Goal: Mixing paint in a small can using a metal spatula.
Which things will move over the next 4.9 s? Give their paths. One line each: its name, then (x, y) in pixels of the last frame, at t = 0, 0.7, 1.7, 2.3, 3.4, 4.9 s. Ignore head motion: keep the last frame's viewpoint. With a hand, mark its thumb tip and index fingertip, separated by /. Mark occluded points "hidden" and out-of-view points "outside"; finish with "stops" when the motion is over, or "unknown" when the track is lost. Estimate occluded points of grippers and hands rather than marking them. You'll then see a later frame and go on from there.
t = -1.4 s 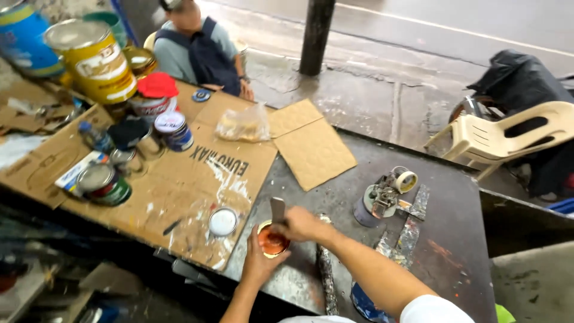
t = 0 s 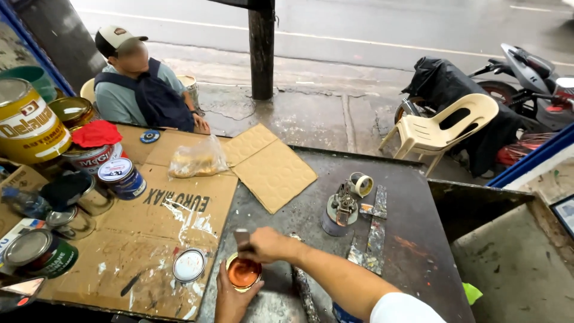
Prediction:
metal spatula: (243, 245) (244, 253) (248, 235) (249, 252) (244, 251) (238, 241)
right hand: (242, 258)/(244, 253) (240, 263)/(237, 259) (243, 249)/(246, 254) (242, 264)/(238, 262) (238, 266)/(232, 261) (238, 255)/(248, 249)

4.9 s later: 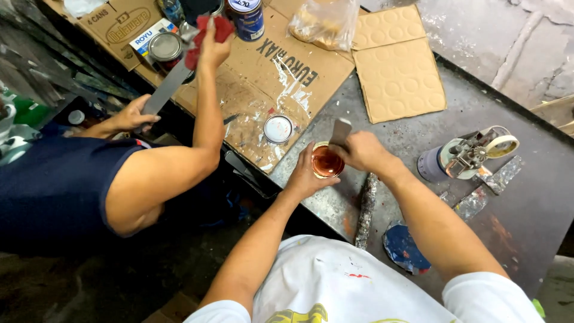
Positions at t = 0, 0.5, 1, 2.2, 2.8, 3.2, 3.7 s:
metal spatula: (339, 137) (344, 138) (342, 144) (342, 139) (339, 157) (343, 141) (354, 158)
right hand: (334, 150)/(344, 150) (337, 152)/(337, 152) (333, 157)/(335, 158) (332, 149)/(329, 145) (327, 158)/(328, 152) (325, 141)/(326, 145) (330, 153)/(330, 157)

